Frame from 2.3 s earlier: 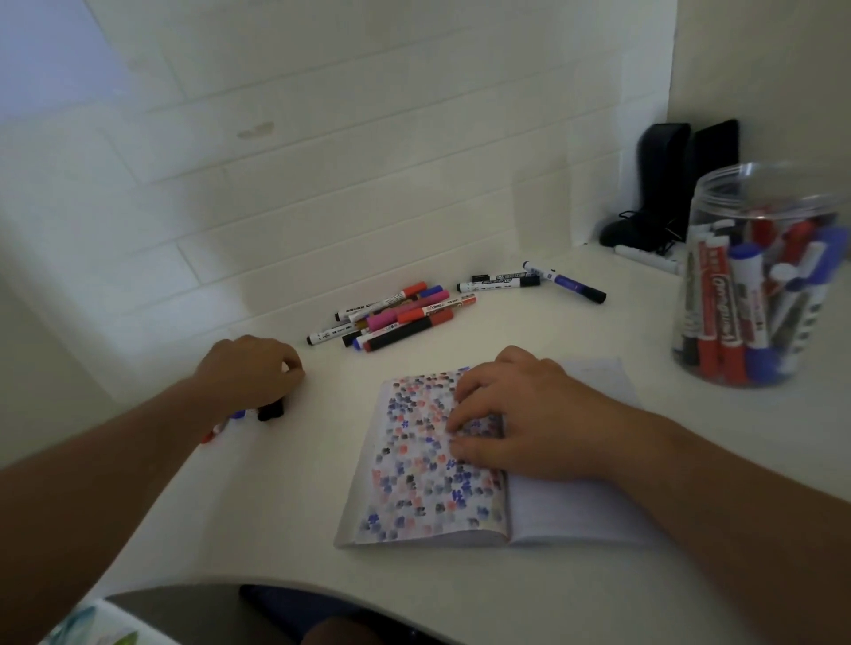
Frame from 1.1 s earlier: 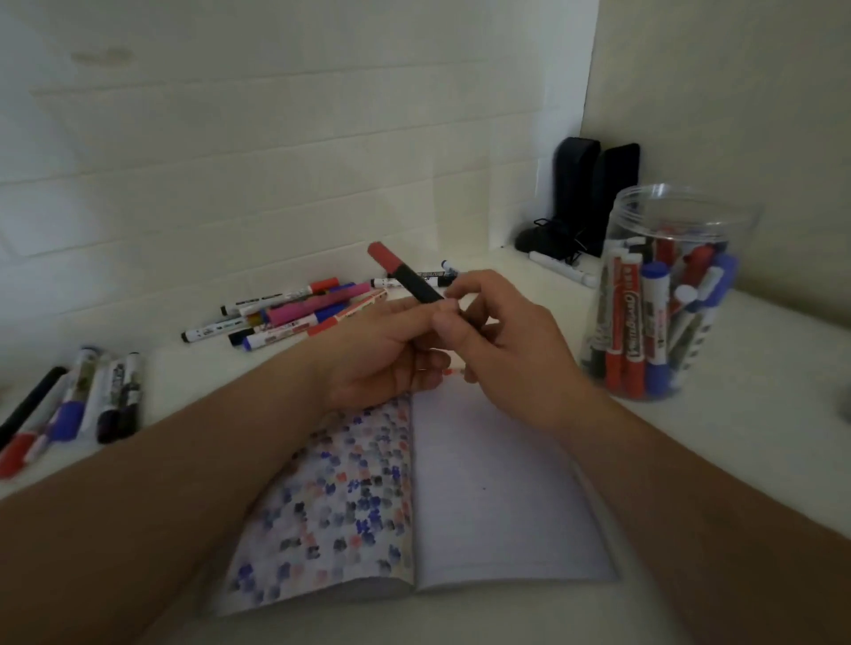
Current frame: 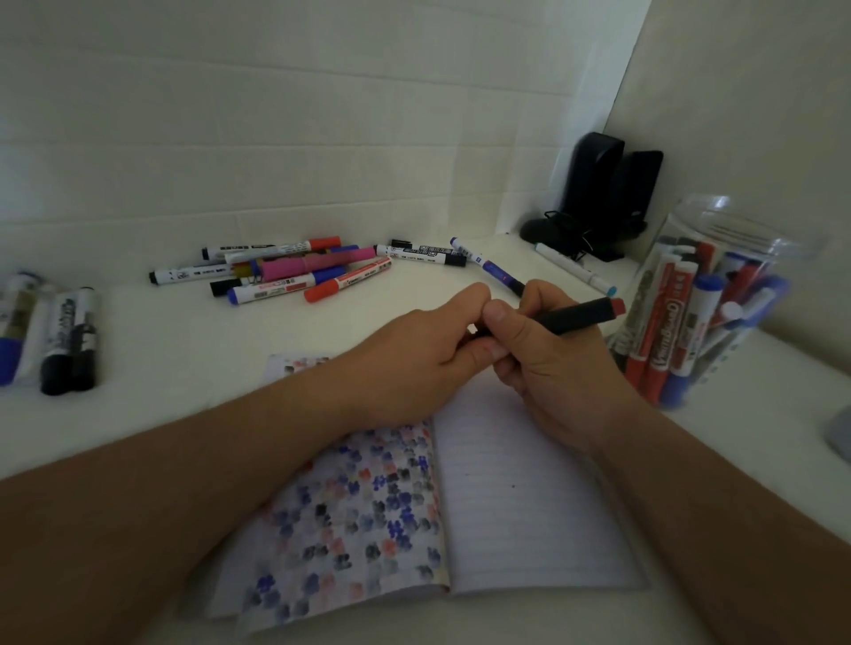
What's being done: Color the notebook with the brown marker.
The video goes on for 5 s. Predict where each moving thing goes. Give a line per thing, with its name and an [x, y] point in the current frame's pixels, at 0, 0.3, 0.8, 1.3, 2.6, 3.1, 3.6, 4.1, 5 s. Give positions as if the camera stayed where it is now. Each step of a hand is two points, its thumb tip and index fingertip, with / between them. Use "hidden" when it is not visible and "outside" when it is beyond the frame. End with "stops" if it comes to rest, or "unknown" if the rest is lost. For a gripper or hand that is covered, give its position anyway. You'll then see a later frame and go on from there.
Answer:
black marker with reddish-brown cap: [552, 321] [609, 301] [552, 319] [546, 322] [548, 324] [550, 323] [536, 310] [525, 313] [507, 301]
left hand: [506, 341]/[488, 339] [488, 377]/[466, 328] [473, 376]/[454, 352] [474, 376]/[451, 351] [474, 377]/[451, 353] [473, 374]/[453, 351] [444, 332]/[445, 308] [452, 337]/[455, 316] [440, 316]/[454, 272]
right hand: [493, 304]/[521, 331] [549, 275]/[555, 294] [502, 333]/[524, 340] [498, 340]/[520, 343] [501, 345]/[527, 345] [503, 344]/[528, 342] [543, 298]/[513, 300] [522, 296]/[521, 313] [506, 286]/[495, 303]

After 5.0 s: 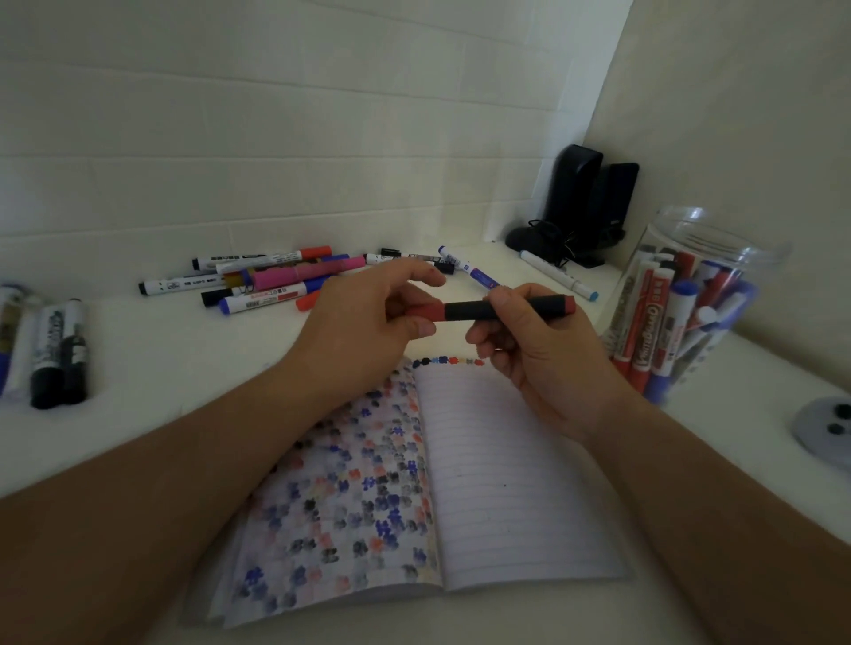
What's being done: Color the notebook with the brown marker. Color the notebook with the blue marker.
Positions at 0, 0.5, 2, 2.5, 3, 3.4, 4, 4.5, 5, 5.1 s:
black marker with reddish-brown cap: [495, 309] [725, 69] hidden hidden hidden hidden hidden hidden hidden hidden
blue and white marker with black cap: [475, 273] [475, 273] [475, 273] [473, 274] [501, 279] [518, 330] [573, 307] [556, 328] [545, 326] [543, 325]
left hand: [431, 323]/[443, 281] [470, 352]/[469, 319] [454, 359]/[461, 332] [451, 361]/[464, 346] [468, 343]/[458, 308] [468, 338]/[461, 340] [490, 362]/[476, 317] [470, 412]/[464, 361] stops
right hand: [494, 294]/[484, 310] [741, 124]/[715, 101] [706, 194]/[709, 265] [487, 293]/[493, 276] [460, 324]/[463, 308] [457, 315]/[480, 333] [509, 300]/[533, 317] [501, 349]/[518, 351] stops

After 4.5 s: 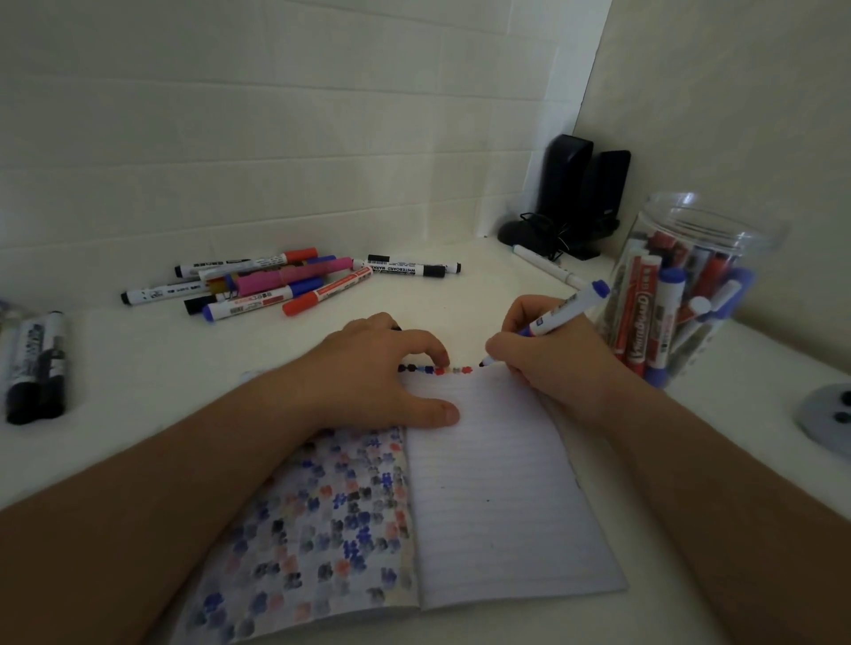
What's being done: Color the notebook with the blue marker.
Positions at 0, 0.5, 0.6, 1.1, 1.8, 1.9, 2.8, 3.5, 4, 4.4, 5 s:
blue and white marker with black cap: [547, 322] [536, 321] [534, 320] [534, 322] [535, 323] [536, 322] [557, 313] [499, 320] [468, 302] [177, 247] [111, 313]
left hand: [459, 412]/[453, 360] [459, 413]/[451, 360] [459, 412]/[452, 361] [459, 413]/[451, 360] [459, 411]/[451, 361] [459, 410]/[451, 360] [404, 332]/[412, 306] [433, 342]/[439, 320] [427, 319]/[439, 316] [188, 264]/[212, 268] [91, 329]/[73, 357]
right hand: [491, 346]/[508, 348] [491, 342]/[508, 348] [488, 344]/[507, 348] [488, 345]/[510, 349] [487, 348]/[511, 348] [492, 346]/[516, 347] [481, 316]/[507, 317] [502, 303]/[503, 316] [447, 290]/[451, 301] [341, 462]/[334, 435] [340, 473]/[347, 456]

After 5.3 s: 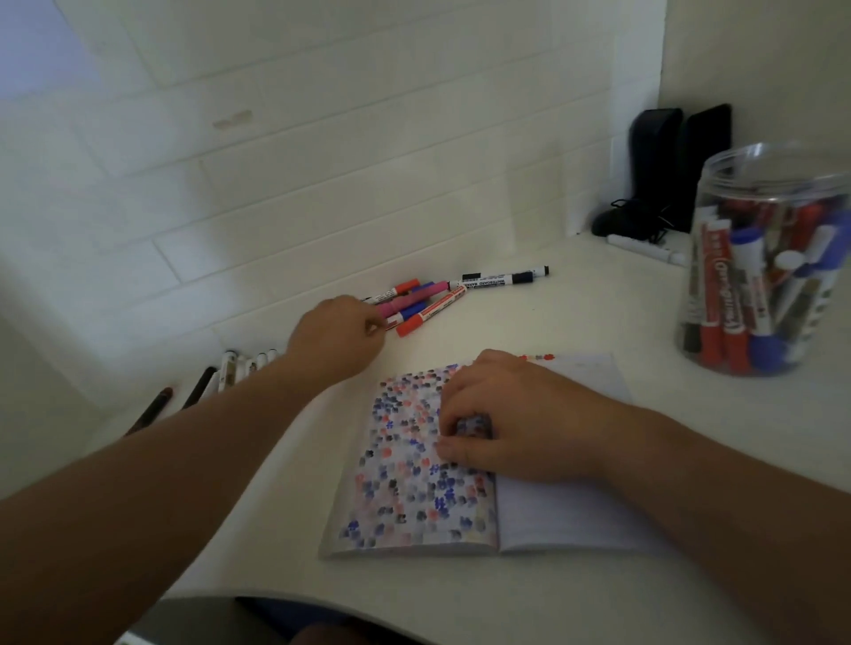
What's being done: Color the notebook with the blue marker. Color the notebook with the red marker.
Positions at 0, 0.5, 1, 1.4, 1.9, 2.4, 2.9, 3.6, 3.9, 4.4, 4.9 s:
red and white marker: [432, 311] [457, 285] [579, 311] [580, 313] [575, 312] [621, 288] [613, 311] stops
left hand: [380, 325]/[385, 324] [440, 295]/[431, 302] [544, 325]/[564, 319] [549, 321]/[563, 312] [549, 326]/[555, 329] [512, 330]/[506, 315] [530, 364]/[538, 348] [529, 364]/[537, 350] [530, 363]/[537, 349] stops
right hand: [433, 446]/[438, 436] [442, 429]/[445, 417] [534, 290]/[527, 305] [545, 293]/[530, 312] [540, 302]/[571, 313] [591, 255]/[574, 292] [571, 328]/[586, 334] [574, 332]/[591, 334] [570, 337]/[592, 337] stops

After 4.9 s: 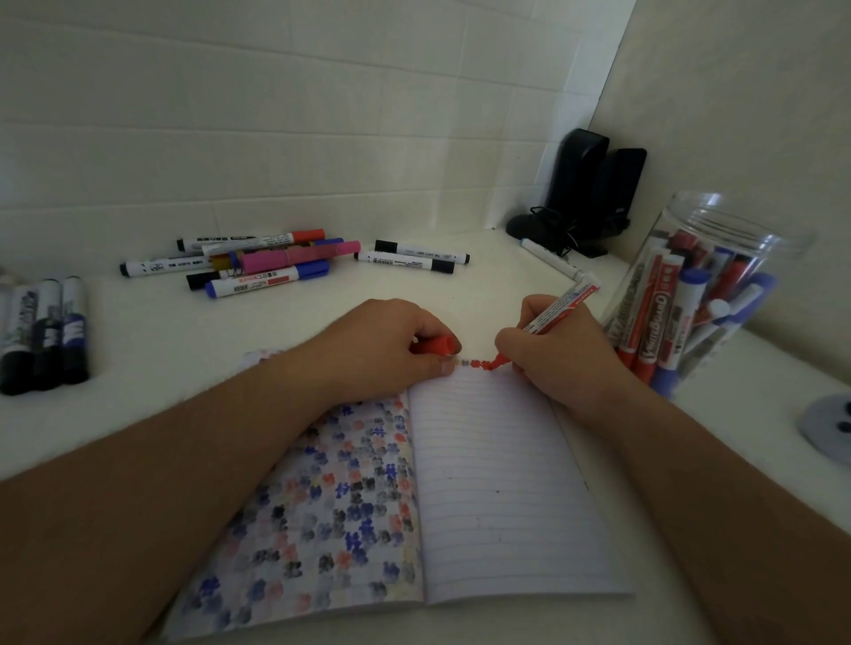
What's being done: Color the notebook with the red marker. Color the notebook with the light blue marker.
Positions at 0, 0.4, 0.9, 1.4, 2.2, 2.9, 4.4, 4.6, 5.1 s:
red and white marker: [544, 322] [555, 309] [500, 320] [507, 305] outside [714, 248] hidden hidden hidden
white marker with light blue end: [556, 262] [556, 262] [556, 262] [556, 262] [556, 262] [556, 262] [556, 262] [556, 262] [518, 256]
left hand: [455, 360]/[464, 338] [459, 360]/[449, 331] [463, 346]/[454, 319] [475, 315]/[476, 289] [459, 327]/[471, 288] [454, 328]/[467, 299] [443, 326]/[463, 298] [446, 333]/[467, 306] [466, 322]/[469, 298]
right hand: [503, 341]/[531, 342] [499, 307]/[517, 311] [513, 296]/[477, 313] [527, 289]/[499, 300] outside [697, 231]/[690, 270] [539, 284]/[545, 247] [529, 288]/[562, 248] [492, 300]/[493, 278]

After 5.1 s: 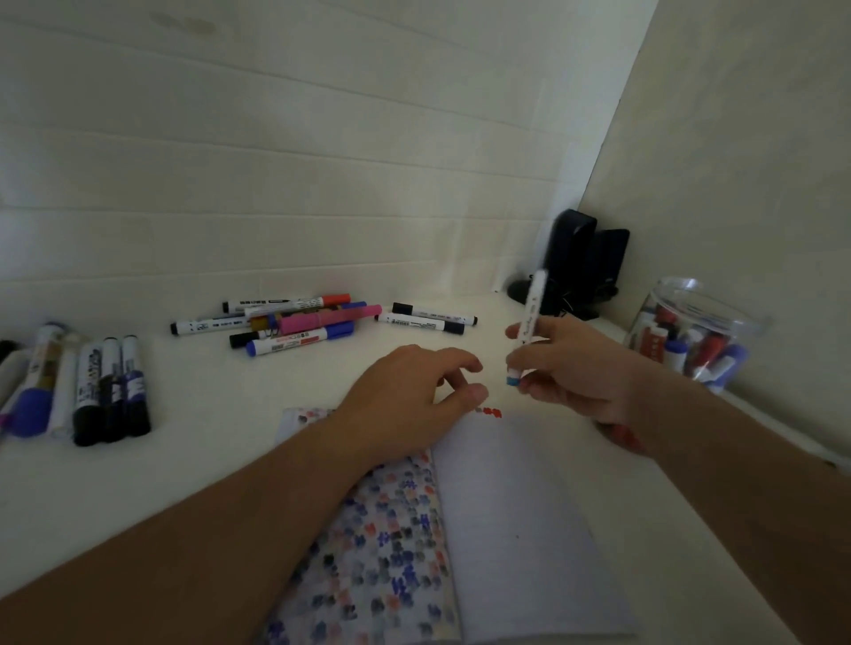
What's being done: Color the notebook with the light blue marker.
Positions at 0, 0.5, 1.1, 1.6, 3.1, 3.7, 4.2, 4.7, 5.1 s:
white marker with light blue end: [527, 327] [544, 386] [544, 388] [595, 374] [569, 381] [570, 382] [569, 382] [573, 377] [539, 383]
left hand: [484, 385]/[485, 362] [501, 406]/[480, 405] [505, 395]/[488, 398] [485, 444]/[481, 389] [484, 449]/[471, 412] [486, 448]/[471, 412] [458, 413]/[475, 401] [465, 382]/[463, 377] [467, 386]/[472, 380]
right hand: [504, 363]/[503, 343] [499, 366]/[509, 387] [502, 369]/[515, 398] [532, 361]/[539, 375] [521, 397]/[543, 401] [523, 396]/[544, 403] [524, 399]/[546, 403] [543, 364]/[528, 369] [535, 370]/[499, 374]

